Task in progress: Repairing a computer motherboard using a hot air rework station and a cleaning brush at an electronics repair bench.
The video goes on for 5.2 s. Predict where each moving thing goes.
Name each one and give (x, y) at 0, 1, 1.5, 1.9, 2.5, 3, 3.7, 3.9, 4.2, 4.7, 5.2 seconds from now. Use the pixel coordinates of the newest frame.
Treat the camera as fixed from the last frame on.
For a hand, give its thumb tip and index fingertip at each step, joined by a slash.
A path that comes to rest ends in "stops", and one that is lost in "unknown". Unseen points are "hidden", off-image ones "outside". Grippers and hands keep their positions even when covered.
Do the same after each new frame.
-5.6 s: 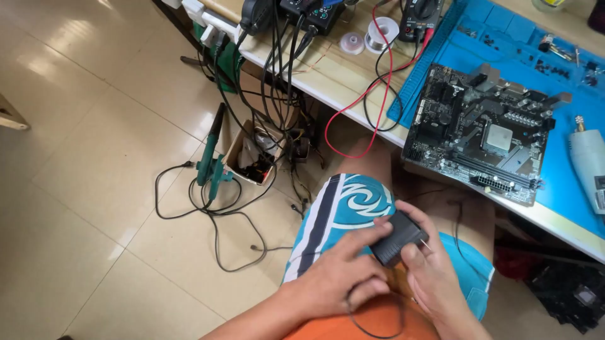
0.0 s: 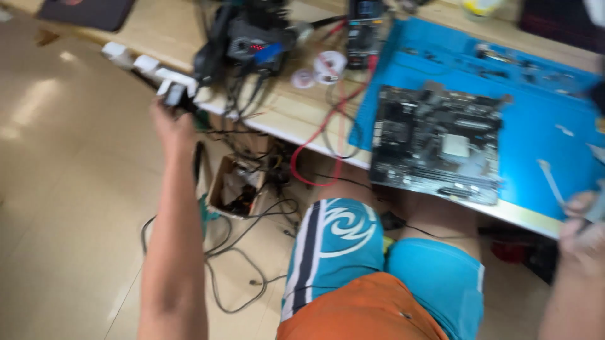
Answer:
black computer motherboard: (438, 144) (438, 144) (438, 144) (428, 142) (419, 140) (414, 140) (435, 141) (434, 129) (439, 105) (428, 103) (424, 109)
pale gray mini rotary tool: hidden (458, 287) (531, 314) (576, 260) (503, 224) (496, 224) (495, 226) (526, 233) (566, 230) (547, 215) (557, 203)
left hand: (185, 115)/(169, 95) (471, 295)/(465, 277) (532, 295)/(513, 297) (397, 139)/(368, 109) (404, 110)/(367, 99) (402, 90)/(381, 88) (458, 91)/(457, 62) (457, 81)/(451, 43) (431, 64)/(444, 26) (407, 72)/(400, 38) (398, 79)/(393, 50)

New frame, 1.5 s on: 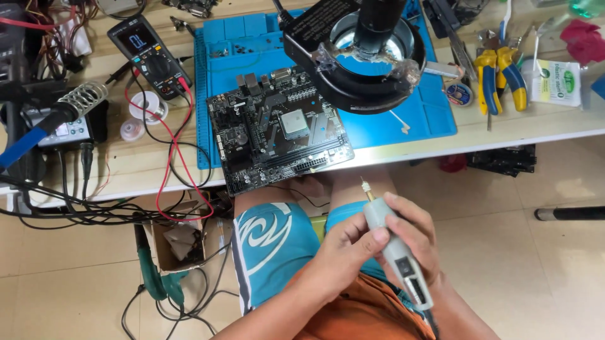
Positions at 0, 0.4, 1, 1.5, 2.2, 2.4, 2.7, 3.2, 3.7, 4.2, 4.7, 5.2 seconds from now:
black computer motherboard: (279, 131) (281, 127) (281, 126) (279, 128) (279, 126) (270, 117) (256, 95) (253, 96) (261, 99) stops
pale gray mini rotary tool: (396, 249) (401, 186) (360, 174) (356, 176) (358, 178) (374, 175) (405, 155) (390, 147) (394, 132) (386, 110) (382, 109) (379, 108)
left hand: (384, 234)/(384, 240) (239, 144)/(203, 129) (236, 113)/(208, 116) (228, 94)/(216, 98) (255, 78)/(241, 53) (243, 72)/(220, 39) (208, 70)/(194, 31) (200, 84)/(177, 56) (210, 89)/(189, 65) stops
right hand: (377, 242)/(394, 221) (377, 186)/(401, 160) (343, 167)/(353, 154) (343, 167)/(345, 158) (344, 168)/(352, 160) (357, 163)/(373, 153) (371, 160)/(403, 129) (352, 142)/(375, 126) (357, 136)/(379, 111) (357, 119)/(369, 98) (351, 119)/(359, 102) (353, 116)/(362, 98)

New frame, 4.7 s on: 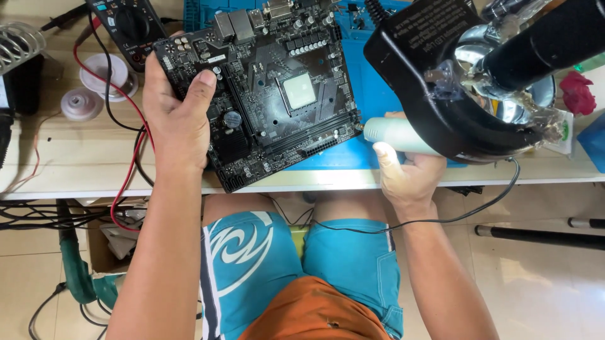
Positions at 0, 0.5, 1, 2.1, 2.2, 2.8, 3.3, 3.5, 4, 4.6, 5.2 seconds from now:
pale gray mini rotary tool: (412, 137) (406, 135) (405, 136) (412, 139) (412, 139) (413, 139) (413, 139) (412, 138) (421, 144) (423, 148) (386, 142)
right hand: (377, 143)/(383, 123) (377, 139)/(386, 118) (376, 139)/(385, 119) (371, 143)/(382, 125) (371, 142)/(381, 126) (371, 144)/(381, 127) (369, 144)/(380, 128) (370, 143)/(380, 127) (379, 143)/(390, 121) (387, 130)/(400, 137) (379, 134)/(398, 117)

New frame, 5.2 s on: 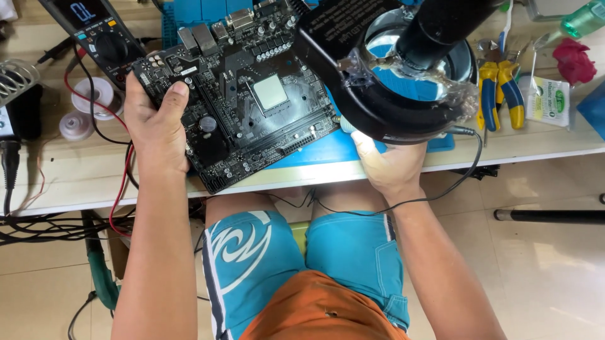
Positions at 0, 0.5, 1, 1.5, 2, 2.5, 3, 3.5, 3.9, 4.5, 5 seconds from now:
black computer motherboard: (241, 97) (241, 99) (241, 98) (241, 99) (241, 99) (240, 99) (239, 99) (241, 99) (241, 97) (209, 76) (218, 83)
pale gray mini rotary tool: (364, 133) (362, 127) (371, 126) (385, 126) (384, 127) (383, 123) (374, 129) (399, 137) (411, 152) (409, 156) (341, 154)
left hand: (186, 82)/(158, 59) (181, 84)/(153, 58) (182, 85)/(151, 58) (184, 84)/(153, 58) (184, 82)/(157, 58) (185, 84)/(161, 60) (184, 83)/(161, 58) (182, 84)/(156, 58) (177, 83)/(149, 55) (136, 80)/(97, 59) (147, 80)/(112, 57)
right hand: (356, 125)/(372, 107) (355, 130)/(370, 109) (355, 131)/(371, 110) (352, 131)/(356, 110) (344, 134)/(353, 113) (342, 134)/(354, 113) (338, 137)/(352, 114) (359, 139)/(373, 118) (373, 155)/(411, 129) (397, 120)/(409, 106) (320, 165)/(326, 145)

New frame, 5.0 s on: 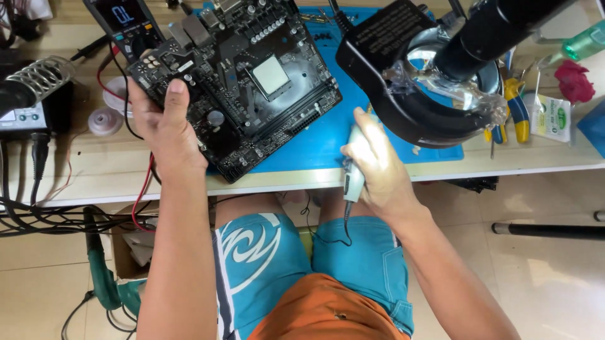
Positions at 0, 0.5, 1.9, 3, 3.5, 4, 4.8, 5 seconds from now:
black computer motherboard: (242, 87) (251, 92) (255, 100) (259, 103) stops
pale gray mini rotary tool: (357, 159) (404, 177) (396, 155) (393, 159) (393, 159) (391, 160) (392, 167) (394, 166)
left hand: (178, 81)/(145, 58) (186, 81)/(160, 55) (198, 81)/(170, 52) (203, 88)/(173, 53) stops
right hand: (337, 169)/(343, 149) (375, 187)/(399, 153) (368, 159)/(386, 141) (363, 159)/(391, 136) (362, 159)/(387, 134) (362, 160)/(389, 137) (363, 168)/(392, 147) (366, 168)/(395, 145)

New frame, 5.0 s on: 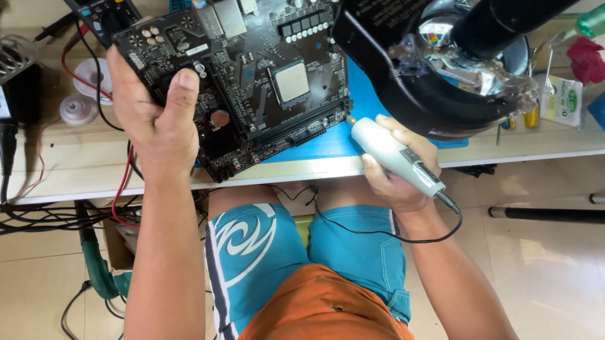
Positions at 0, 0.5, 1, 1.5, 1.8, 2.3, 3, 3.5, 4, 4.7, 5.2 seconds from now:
pale gray mini rotary tool: (397, 156) (396, 154) (397, 151) (398, 151) (398, 151) (399, 149) (400, 143) (393, 144) (402, 147) stops
right hand: (366, 157)/(398, 132) (366, 155)/(398, 130) (367, 151)/(388, 121) (368, 150)/(382, 122) (367, 149)/(383, 122) (368, 148)/(381, 119) (368, 142)/(381, 121) (364, 146)/(385, 115) stops

